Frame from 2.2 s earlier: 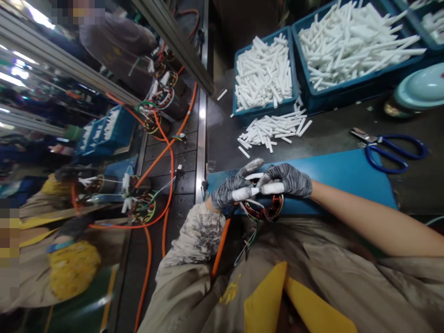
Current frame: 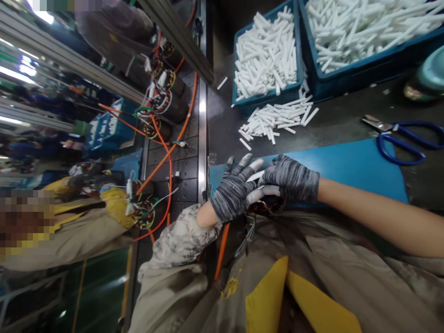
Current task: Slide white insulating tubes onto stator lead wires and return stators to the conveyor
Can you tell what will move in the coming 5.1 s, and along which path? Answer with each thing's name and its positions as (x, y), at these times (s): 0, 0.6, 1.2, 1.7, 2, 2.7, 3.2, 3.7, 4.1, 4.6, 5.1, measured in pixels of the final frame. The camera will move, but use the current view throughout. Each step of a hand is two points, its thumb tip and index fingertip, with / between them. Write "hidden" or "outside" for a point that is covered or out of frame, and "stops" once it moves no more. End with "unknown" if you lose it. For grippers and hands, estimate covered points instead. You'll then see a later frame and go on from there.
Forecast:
copper-wound stator with orange cable: (266, 198) (270, 196) (262, 187) (261, 187) (254, 187) (254, 189) (254, 186) (255, 186) (241, 178) (252, 177) (248, 178)
left hand: (263, 194)/(270, 178) (270, 193)/(267, 173) (259, 180)/(253, 175) (262, 192)/(258, 162) (240, 206)/(233, 192) (248, 201)/(249, 188) (242, 200)/(242, 187) (248, 205)/(238, 174) (244, 198)/(234, 173) (253, 197)/(248, 180) (256, 196)/(247, 184)
right hand: (259, 195)/(259, 192) (276, 180)/(269, 177) (271, 174)/(265, 175) (275, 173)/(268, 171) (255, 187)/(250, 174) (254, 191)/(242, 180) (260, 189)/(249, 172) unknown

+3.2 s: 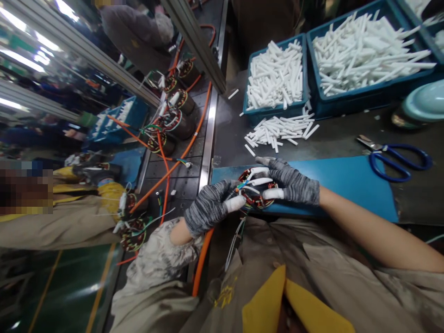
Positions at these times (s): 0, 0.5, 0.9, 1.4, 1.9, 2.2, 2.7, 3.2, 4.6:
copper-wound stator with orange cable: (257, 189) (256, 189) (241, 181) (252, 182) (249, 182) (248, 180) stops
white insulating tube: hidden hidden hidden hidden hidden hidden hidden (292, 132) (263, 190)
left hand: (245, 199)/(245, 188) (248, 208)/(241, 177) (246, 198)/(237, 175) (252, 201)/(249, 184) (256, 201)/(247, 188) (259, 197)/(247, 185) (258, 196)/(248, 184) (253, 198)/(253, 185) (253, 196)/(256, 183)

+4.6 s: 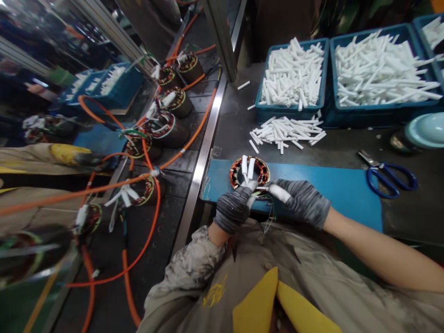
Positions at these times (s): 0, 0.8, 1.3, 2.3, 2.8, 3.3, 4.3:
copper-wound stator with orange cable: (249, 176) (248, 177) (159, 237) (67, 289) (15, 318) stops
grey stator with white sleeves and orange cable: (166, 129) (166, 129) (166, 129) (166, 129) (172, 149) (178, 174) (242, 187)
white insulating tube: (264, 189) (274, 181) hidden hidden hidden hidden hidden
left hand: (252, 194)/(256, 181) (260, 193)/(258, 178) (211, 215)/(201, 196) (175, 175)/(164, 156) unknown
right hand: (268, 187)/(265, 192) (304, 177)/(300, 167) (293, 193)/(291, 185) (292, 194)/(289, 186) (292, 194)/(288, 186) (291, 194)/(288, 185) (258, 164)/(244, 163)

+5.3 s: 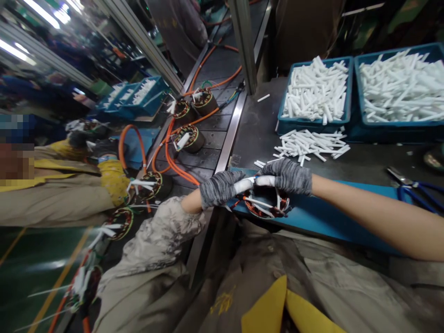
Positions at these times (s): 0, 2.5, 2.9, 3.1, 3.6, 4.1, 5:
grey stator with white sleeves and orange cable: (267, 198) (270, 177) (277, 180) (273, 181) (271, 181) (271, 179) (274, 174)
handful of white insulating tubes: hidden hidden (347, 168) (347, 170) (374, 166) stops
white insulating tube: hidden hidden hidden hidden (328, 152) (304, 148) (286, 171)
left hand: (252, 180)/(250, 186) (288, 201)/(307, 195) (283, 208)/(286, 183) (264, 191)/(266, 178) (274, 178)/(273, 173) stops

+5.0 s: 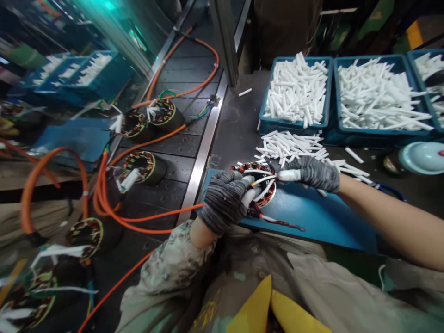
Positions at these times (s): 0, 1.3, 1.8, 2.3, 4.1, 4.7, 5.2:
grey stator with white sleeves and orange cable: (255, 185) (252, 186) (250, 191) (250, 191) (194, 132) (162, 137) (162, 137)
dark copper-wound stator with orange cable: (144, 168) (144, 168) (144, 168) (144, 168) (144, 168) (151, 198) (156, 218)
white insulating tube: hidden hidden (302, 171) (319, 195) hidden hidden hidden
left hand: (257, 188)/(256, 179) (247, 195)/(251, 186) (246, 212)/(250, 198) (258, 208)/(261, 198) (205, 130)/(190, 122) unknown
right hand: (275, 180)/(281, 188) (265, 176)/(276, 184) (299, 175)/(301, 179) (320, 199)/(315, 188) (297, 215)/(290, 208) stops

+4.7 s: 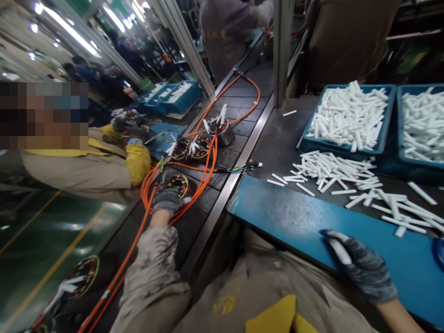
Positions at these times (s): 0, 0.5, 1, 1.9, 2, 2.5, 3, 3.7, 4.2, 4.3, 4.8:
dark copper-wound stator with orange cable: (200, 186) (208, 197) (279, 212) (295, 219) (294, 220) (292, 218) (296, 219) stops
right hand: (333, 244)/(325, 232) (331, 241)/(325, 231) (298, 239)/(290, 222) (316, 220)/(300, 209) (314, 221)/(298, 209) (293, 213)/(294, 218) (307, 218)/(296, 201) (318, 233)/(302, 215) (307, 222)/(295, 219) (307, 224)/(294, 220) (301, 225)/(296, 225)

